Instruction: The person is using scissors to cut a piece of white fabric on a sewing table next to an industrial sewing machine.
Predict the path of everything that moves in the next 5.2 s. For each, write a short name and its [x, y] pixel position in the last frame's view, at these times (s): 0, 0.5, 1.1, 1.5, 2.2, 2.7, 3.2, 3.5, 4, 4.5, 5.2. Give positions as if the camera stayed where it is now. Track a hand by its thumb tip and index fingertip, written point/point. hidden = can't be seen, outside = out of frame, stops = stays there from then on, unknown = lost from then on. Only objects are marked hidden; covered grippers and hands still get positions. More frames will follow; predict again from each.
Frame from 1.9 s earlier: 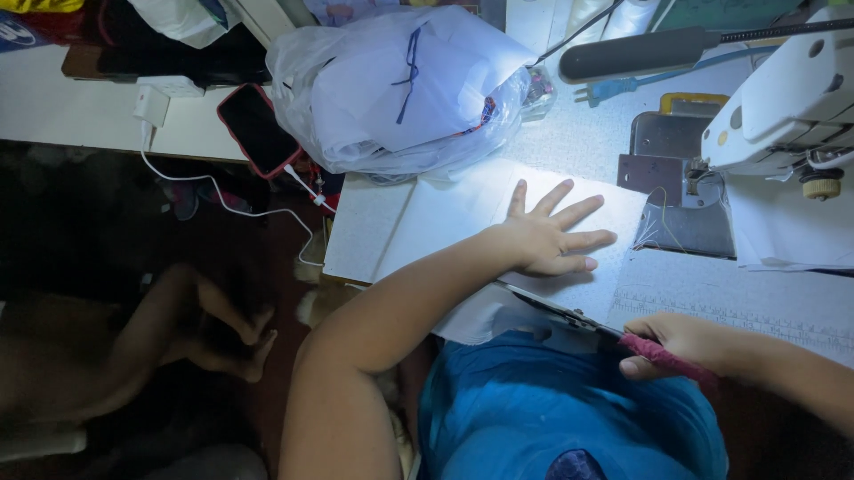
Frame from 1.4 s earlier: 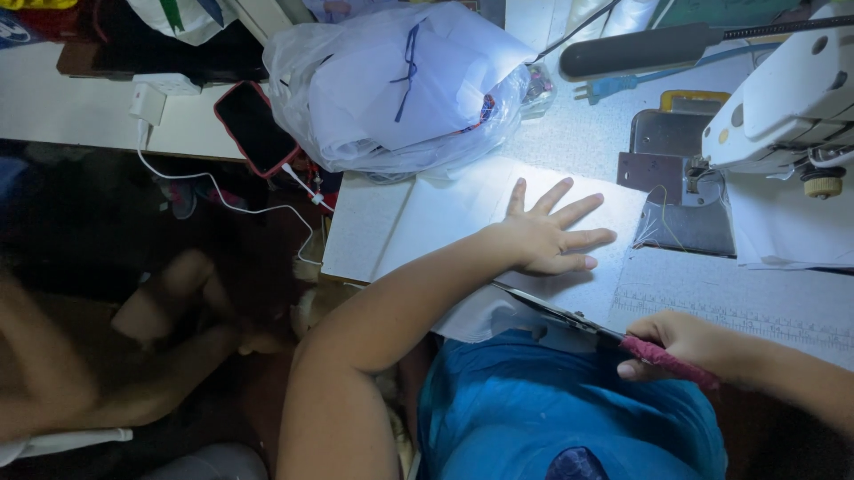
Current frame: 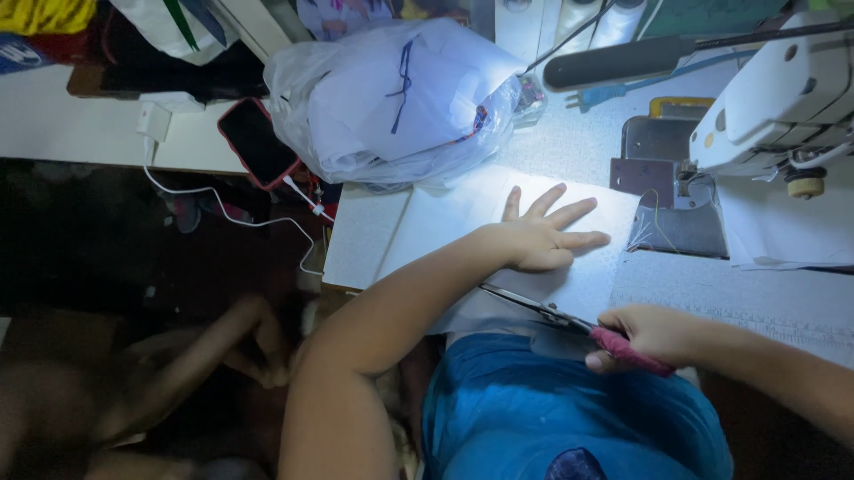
large scissors with pink-wrapped handle: [574, 324] [702, 397] [715, 393] [703, 390] [692, 362] [682, 365] [679, 373] [679, 374] [663, 362] [659, 361] [665, 364]
white fabric piece: [507, 253] [520, 258] [546, 261] [543, 264] stops
left hand: [570, 252]/[608, 238] [559, 272]/[598, 245] [560, 251]/[575, 190] [561, 251]/[584, 241] [579, 321]/[579, 245] [572, 327]/[581, 237] [570, 327]/[581, 239] [540, 315]/[582, 241] [529, 311]/[579, 241] [529, 313]/[578, 241] [524, 230]/[554, 234]
right hand: [584, 365]/[607, 358] [724, 472]/[734, 426] [731, 453]/[736, 464] [729, 448]/[731, 459] [713, 412]/[742, 419] [698, 417]/[720, 424] [694, 425]/[726, 433] [693, 429]/[723, 438] [686, 401]/[686, 415] [672, 404]/[696, 420] [676, 405]/[700, 419]

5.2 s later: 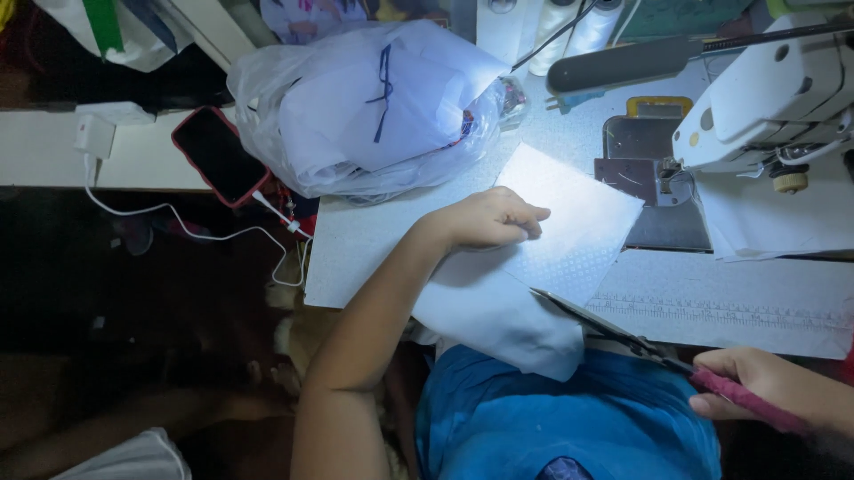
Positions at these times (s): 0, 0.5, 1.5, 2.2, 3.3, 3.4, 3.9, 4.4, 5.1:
large scissors with pink-wrapped handle: [659, 356] [618, 338] [599, 335] [650, 362] [706, 353] [697, 341] [676, 310] [656, 324] [612, 366]
left hand: [515, 232]/[543, 234] [536, 226]/[546, 234] [550, 210]/[517, 240] [503, 250]/[526, 251] [500, 281]/[504, 276] [493, 276]/[507, 279] [498, 245]/[516, 249] [494, 316]/[484, 300] [479, 306]/[484, 302]
right hand: [675, 396]/[696, 407] [646, 375]/[637, 387] [623, 373]/[631, 387] [665, 399]/[681, 411] [707, 408]/[731, 404] [702, 399]/[725, 392] [678, 362]/[722, 365] [659, 375]/[680, 382] [636, 390]/[636, 416]

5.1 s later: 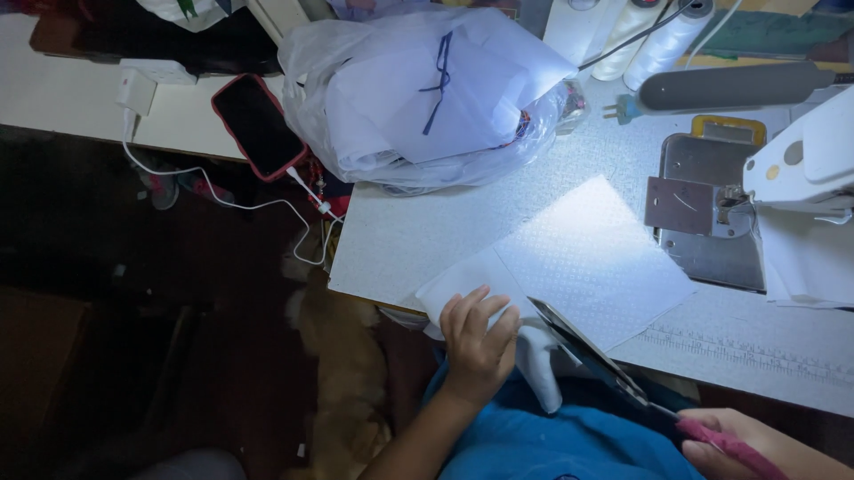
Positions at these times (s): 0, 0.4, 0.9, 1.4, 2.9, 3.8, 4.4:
large scissors with pink-wrapped handle: [640, 396] [601, 377] [585, 372] [583, 368] [564, 341] [547, 316] [548, 315]
white fabric piece: [560, 280] [558, 281] [557, 279] [555, 278] [547, 273] [535, 268] [545, 269]
left hand: [510, 316]/[517, 314] [512, 316]/[518, 313] [513, 316]/[518, 313] [514, 316]/[518, 313] [515, 311]/[512, 312] [510, 310]/[505, 312] [508, 331]/[506, 330]
right hand: [665, 426]/[660, 452] [615, 424]/[621, 439] [593, 427]/[605, 431] [589, 419]/[609, 426] [566, 377]/[581, 397] [546, 351]/[563, 365] [554, 355]/[567, 364]

